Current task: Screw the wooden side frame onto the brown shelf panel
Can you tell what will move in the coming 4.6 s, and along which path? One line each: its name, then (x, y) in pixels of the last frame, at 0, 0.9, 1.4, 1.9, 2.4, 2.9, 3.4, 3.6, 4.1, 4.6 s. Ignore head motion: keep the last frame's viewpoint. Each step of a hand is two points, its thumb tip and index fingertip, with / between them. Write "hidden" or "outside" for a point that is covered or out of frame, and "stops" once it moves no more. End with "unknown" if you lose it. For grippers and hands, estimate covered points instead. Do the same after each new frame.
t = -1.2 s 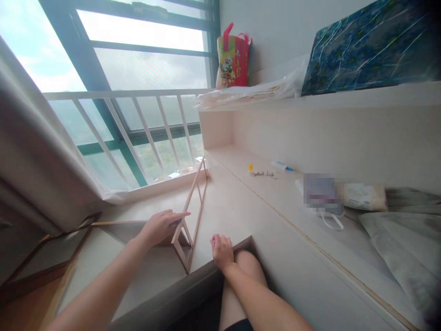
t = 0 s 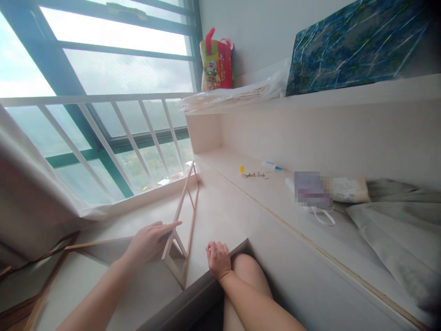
brown shelf panel: (112, 251) (108, 253) (121, 243) (116, 247) (110, 251) (114, 248) (116, 248) (117, 249) (121, 245) (121, 243)
small metal screw: hidden hidden hidden hidden (193, 231) (189, 225) (185, 229) (183, 235) (177, 234) (177, 234)
left hand: (170, 234)/(180, 224) (161, 237)/(179, 221) (166, 239)/(179, 222) unknown
right hand: (209, 249)/(209, 249) (202, 252)/(204, 254) (193, 263)/(195, 259) (191, 268)/(195, 271) (194, 233)/(196, 232) (192, 224)/(193, 229) (188, 229)/(191, 229) (185, 235)/(189, 235) (182, 234)/(184, 233) (177, 236)/(179, 235)

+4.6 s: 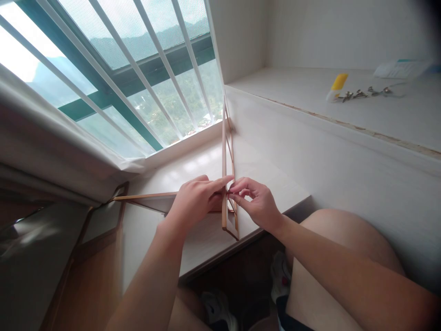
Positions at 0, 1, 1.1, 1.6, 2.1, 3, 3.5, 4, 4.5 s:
wooden side frame: (228, 173) (223, 180) (223, 179) (224, 180) (222, 182) (219, 180) (219, 178) stops
brown shelf panel: (160, 202) (155, 211) stops
left hand: (219, 195)/(232, 178) (220, 198)/(217, 196) (220, 198)/(219, 195) (222, 199)/(223, 195) (217, 199)/(226, 186) (226, 206)/(228, 190) stops

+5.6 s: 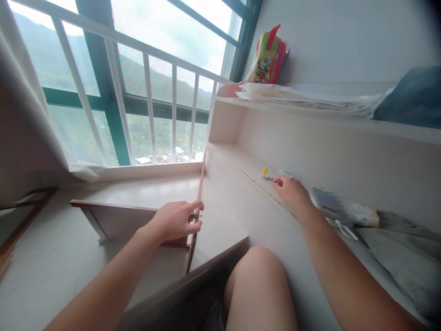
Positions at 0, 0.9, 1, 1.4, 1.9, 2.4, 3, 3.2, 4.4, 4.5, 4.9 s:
brown shelf panel: (127, 222) (123, 225) (120, 226) (125, 224) (135, 218) stops
silver hex key: hidden hidden (286, 175) (240, 198) (212, 212) (214, 211) (214, 212) stops
right hand: (275, 185)/(274, 185) (286, 182)/(289, 183) (289, 177)/(291, 180) (249, 193)/(246, 197) (219, 212)/(216, 214) (219, 213)/(217, 214) (220, 214)/(219, 216) (220, 214)/(219, 215) (217, 219)/(214, 217) stops

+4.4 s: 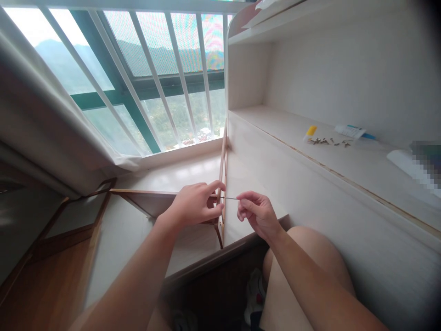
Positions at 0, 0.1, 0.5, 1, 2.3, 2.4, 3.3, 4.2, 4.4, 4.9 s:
left hand: (221, 204)/(224, 192) (221, 204)/(224, 193) (222, 204)/(224, 193) (221, 205)/(224, 193) (222, 205)/(225, 196) (222, 205)/(225, 197) (221, 205)/(224, 199) (220, 205)/(225, 179) stops

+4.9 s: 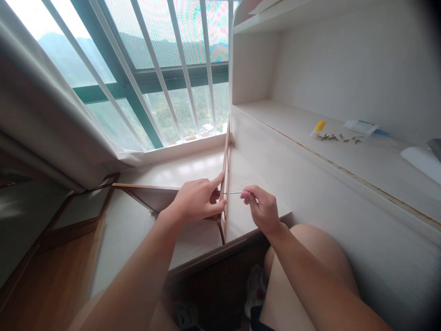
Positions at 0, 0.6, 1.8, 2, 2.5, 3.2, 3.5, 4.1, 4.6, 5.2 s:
right hand: (246, 194)/(243, 198) (242, 195)/(239, 197) (247, 192)/(247, 206) (246, 195)/(245, 202) (241, 195)/(240, 199) (242, 198)/(239, 201) (241, 196)/(240, 203) (243, 195)/(243, 203) (242, 196)/(240, 201) (241, 193)/(247, 208)

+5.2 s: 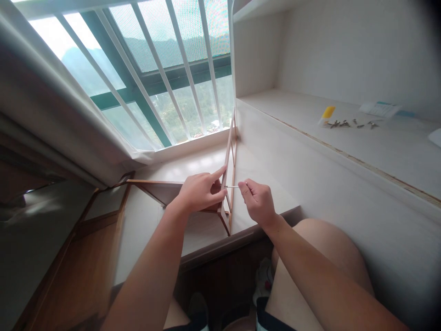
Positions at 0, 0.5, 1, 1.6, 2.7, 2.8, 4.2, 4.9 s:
right hand: (241, 185)/(248, 200) (244, 185)/(246, 195) (242, 188)/(241, 193) (241, 189)/(240, 194) (243, 187)/(243, 195) (242, 188)/(241, 194) (245, 184)/(248, 197) (242, 189)/(241, 194)

